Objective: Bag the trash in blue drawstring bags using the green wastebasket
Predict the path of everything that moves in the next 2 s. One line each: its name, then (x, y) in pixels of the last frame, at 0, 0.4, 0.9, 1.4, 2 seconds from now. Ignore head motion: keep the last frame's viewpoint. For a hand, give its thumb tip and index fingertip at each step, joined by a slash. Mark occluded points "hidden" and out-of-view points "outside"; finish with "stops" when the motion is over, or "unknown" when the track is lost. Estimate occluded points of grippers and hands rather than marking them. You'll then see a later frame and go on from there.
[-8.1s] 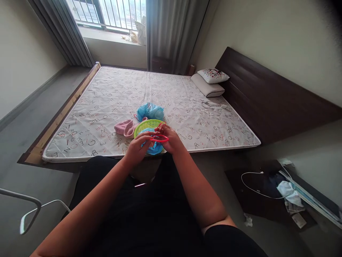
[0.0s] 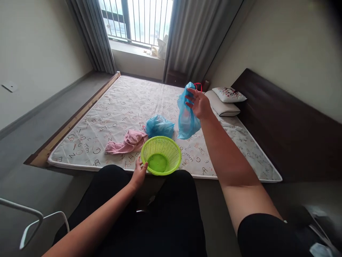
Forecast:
green wastebasket: (161, 156) (166, 164) stops
blue drawstring bag: (188, 114) (156, 108) (126, 167) (130, 172) (131, 179)
left hand: (147, 161)/(141, 156) (154, 156)/(150, 149) (109, 165)/(115, 168) (118, 176)/(120, 171) (125, 181)/(123, 172)
right hand: (195, 90)/(189, 90) (161, 64)/(153, 69) (121, 166)/(116, 166) (132, 181)/(129, 178) (126, 184)/(130, 184)

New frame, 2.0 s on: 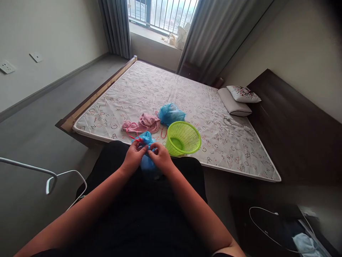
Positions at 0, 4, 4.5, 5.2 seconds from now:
blue drawstring bag: (146, 151) (122, 128) stops
blue drawstring bag: (171, 114) (171, 114) (163, 119) (151, 136)
left hand: (149, 145)/(145, 140) (101, 137)/(91, 136) (135, 130)/(138, 134) (154, 141)/(150, 143)

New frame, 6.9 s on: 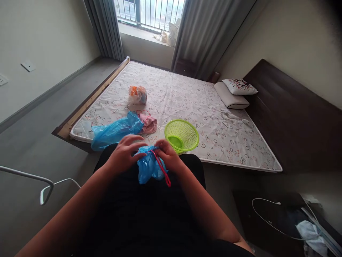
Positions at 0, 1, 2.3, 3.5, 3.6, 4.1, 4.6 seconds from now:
blue drawstring bag: (151, 164) (149, 156) (149, 162) (142, 159) (143, 160) (151, 163) (150, 162)
left hand: (146, 153)/(146, 146) (135, 144)/(132, 148) (133, 145)/(139, 136) (104, 139)/(117, 127) (119, 142)/(124, 130) (149, 149)/(147, 149) (154, 152)/(151, 151)
right hand: (154, 150)/(155, 147) (172, 141)/(171, 143) (149, 155)/(147, 153) (157, 154)/(157, 154) (159, 155)/(157, 155) (151, 150)/(153, 150) (151, 150)/(155, 151)

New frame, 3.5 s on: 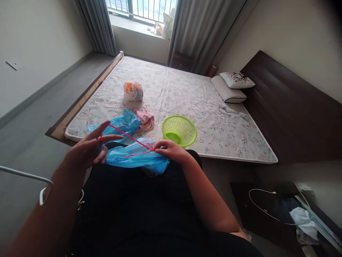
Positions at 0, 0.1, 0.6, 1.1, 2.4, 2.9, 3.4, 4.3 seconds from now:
blue drawstring bag: (138, 157) (140, 157) (148, 161) (147, 160) (151, 164) (148, 158) (150, 159) (156, 158)
left hand: (98, 138)/(112, 126) (114, 141)/(119, 128) (145, 147)/(143, 146) (151, 149)/(148, 148) (155, 149)/(154, 143) (140, 143)/(137, 141) (134, 142)/(114, 120) (158, 151)/(152, 137)
right hand: (154, 151)/(154, 151) (156, 152)/(155, 152) (147, 147)/(150, 147) (147, 148)/(152, 148) (153, 142)/(155, 138) (169, 134)/(166, 138) (160, 145)/(155, 141) (164, 142)/(160, 140)

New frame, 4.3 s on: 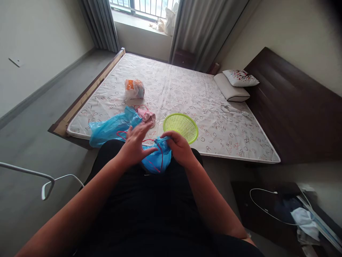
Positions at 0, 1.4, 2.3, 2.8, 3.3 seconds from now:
blue drawstring bag: (157, 156) (163, 156) (162, 152) (140, 134) (130, 127)
left hand: (158, 148)/(153, 134) (188, 182)/(191, 181) (139, 143)/(136, 142) (100, 136)/(97, 134) (93, 140)/(91, 138)

